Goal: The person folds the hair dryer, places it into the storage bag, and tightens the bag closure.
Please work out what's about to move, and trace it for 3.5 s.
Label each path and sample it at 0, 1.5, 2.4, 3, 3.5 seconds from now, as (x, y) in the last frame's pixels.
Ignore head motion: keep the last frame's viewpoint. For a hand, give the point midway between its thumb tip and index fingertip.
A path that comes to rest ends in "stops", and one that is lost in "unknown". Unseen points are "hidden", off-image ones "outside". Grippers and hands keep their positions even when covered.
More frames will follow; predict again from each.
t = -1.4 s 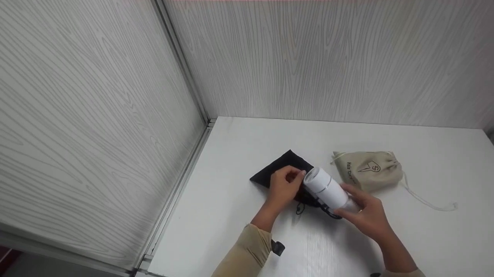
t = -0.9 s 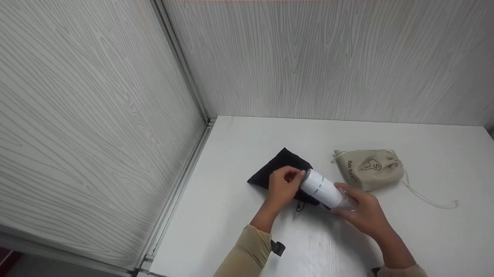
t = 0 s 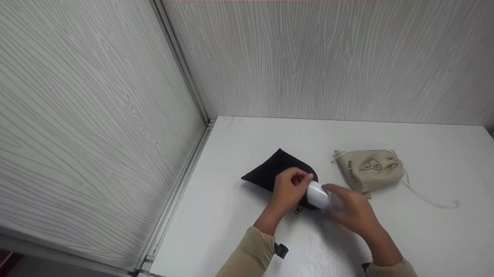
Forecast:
white folded hair dryer: (317, 195) (306, 191) (319, 211) (323, 210) (324, 210)
black drawstring storage bag: (278, 169) (284, 174) (294, 176) (293, 180) (294, 180)
left hand: (309, 174) (293, 164) (294, 191) (299, 216) (301, 220)
right hand: (321, 195) (317, 192) (336, 172) stops

